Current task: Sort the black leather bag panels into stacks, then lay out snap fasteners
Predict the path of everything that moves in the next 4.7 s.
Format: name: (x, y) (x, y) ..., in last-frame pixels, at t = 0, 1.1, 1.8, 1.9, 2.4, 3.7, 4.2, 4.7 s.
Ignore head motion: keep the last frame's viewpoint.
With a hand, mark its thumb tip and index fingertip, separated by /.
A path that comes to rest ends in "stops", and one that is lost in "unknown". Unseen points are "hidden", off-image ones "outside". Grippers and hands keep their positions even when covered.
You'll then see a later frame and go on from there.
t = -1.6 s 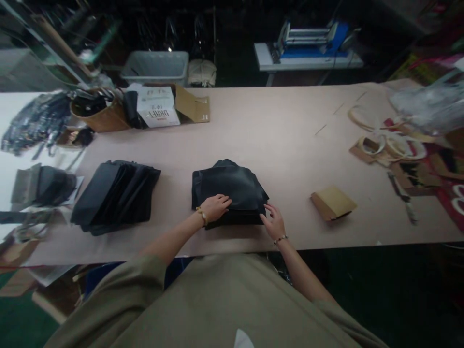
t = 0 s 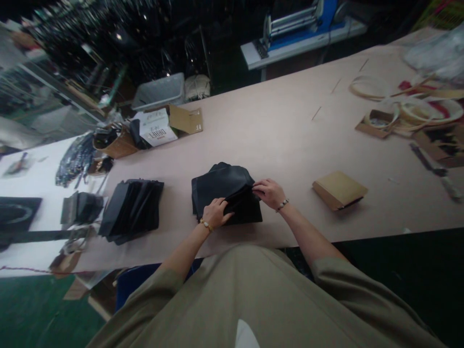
bundle of black leather panels: (225, 185) (222, 182) (222, 182) (222, 183) (222, 185) (222, 185) (221, 186) (210, 177)
left hand: (232, 212)/(228, 204) (213, 204)/(221, 199) (213, 203)/(220, 198) (213, 204)/(221, 198) (220, 209)/(220, 205) (229, 215)/(226, 206) (214, 209)/(229, 204) (195, 192)/(201, 183)
right hand: (254, 192)/(252, 192) (254, 212)/(251, 204) (257, 215)/(256, 209) (259, 214)/(258, 212) (247, 190)/(249, 189) (245, 199)/(246, 197) (252, 208)/(250, 205) (242, 194)/(240, 186)

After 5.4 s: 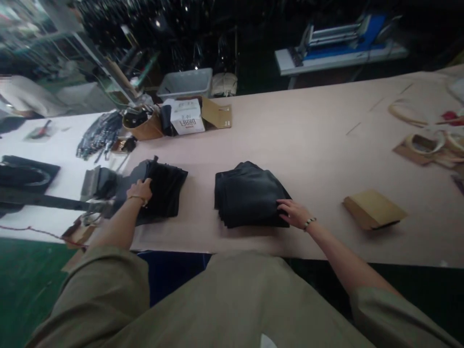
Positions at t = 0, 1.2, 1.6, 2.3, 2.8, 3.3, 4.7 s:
bundle of black leather panels: (149, 184) (164, 188) stops
thin bundle of black leather panels: hidden (258, 180) (256, 190) (256, 191) (260, 189) (260, 189) (251, 187)
left hand: (151, 187)/(150, 180) (241, 185)/(239, 176) (249, 212)/(254, 212) (256, 225)/(256, 215) (245, 200)/(248, 195) (247, 204)/(248, 202) (244, 210)/(256, 203)
right hand: (282, 214)/(278, 210) (292, 205)/(289, 204) (278, 222)/(281, 229) (279, 222)/(282, 226) (284, 221)/(286, 225) (283, 209)/(280, 211) (276, 216)/(277, 215)

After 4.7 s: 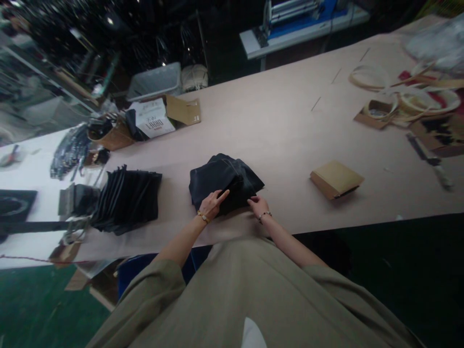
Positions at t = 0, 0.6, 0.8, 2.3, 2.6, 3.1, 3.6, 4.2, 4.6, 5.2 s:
thin bundle of black leather panels: (219, 178) (220, 177) (221, 178) (222, 178) (222, 177) (155, 117) (164, 151) stops
left hand: (217, 200)/(227, 192) (222, 201)/(231, 193) (225, 203)/(230, 199) (231, 203)/(231, 196) (221, 196)/(224, 188) (143, 122)/(148, 113) (229, 204)/(232, 196) (234, 200)/(235, 192) (230, 202)/(233, 201) (238, 206)/(234, 198)
right hand: (249, 201)/(250, 199) (254, 202)/(256, 205) (253, 201)/(254, 204) (243, 186)/(245, 192) (232, 179)/(236, 183) (254, 194)/(256, 196) (253, 196)/(254, 196) stops

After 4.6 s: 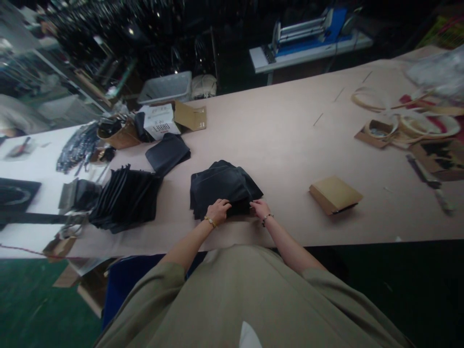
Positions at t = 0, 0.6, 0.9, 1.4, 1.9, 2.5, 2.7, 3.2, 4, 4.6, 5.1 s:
thick bundle of black leather panels: (223, 185) (223, 185) (223, 184) (222, 186) (221, 184) (221, 182) (218, 179) (220, 182) (216, 178) (218, 182) (216, 181)
left hand: (228, 209)/(231, 208) (235, 214)/(232, 206) (225, 205)/(229, 199) (235, 213)/(231, 206) (221, 201)/(223, 192) (221, 202)/(223, 199) (214, 195)/(216, 187) (221, 204)/(225, 196) (206, 184)/(209, 174) (223, 207)/(225, 190) (219, 200)/(220, 185)
right hand: (250, 203)/(250, 203) (250, 204)/(249, 202) (252, 205)/(252, 202) (253, 206)/(253, 201) (246, 207)/(248, 206) (238, 192)/(239, 195) (240, 199)/(244, 201) (241, 197)/(244, 196) (243, 197)/(244, 198) (240, 194)/(240, 198) (243, 203)/(245, 205)

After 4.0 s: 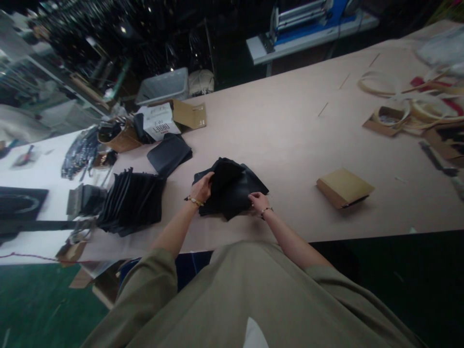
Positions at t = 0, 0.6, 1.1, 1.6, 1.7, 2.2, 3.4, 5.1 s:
left hand: (210, 184)/(212, 173) (229, 206)/(230, 188) (224, 199)/(224, 184) (225, 199)/(225, 188) (225, 199)/(226, 188) (227, 204)/(227, 190) (223, 198)/(224, 188) (219, 201)/(221, 187)

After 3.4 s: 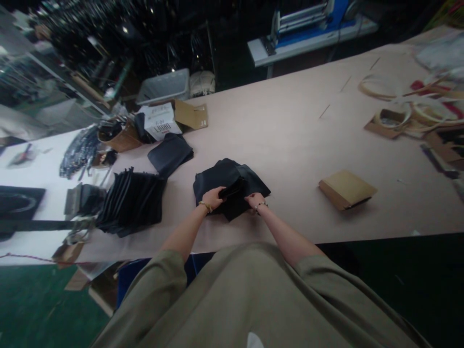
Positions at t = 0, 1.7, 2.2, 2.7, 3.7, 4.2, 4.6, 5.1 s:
stack of black leather panels: (234, 195) (234, 195) (234, 189) (234, 187) (227, 183) stops
thick bundle of black leather panels: (222, 181) (220, 183) (200, 158) (170, 155) stops
left hand: (225, 199)/(226, 189) (221, 201)/(222, 188) (184, 158)/(183, 147) (215, 173)/(210, 168) (241, 195)/(240, 193) (218, 176)/(221, 178) (239, 192)/(235, 189) (236, 191)/(235, 191)

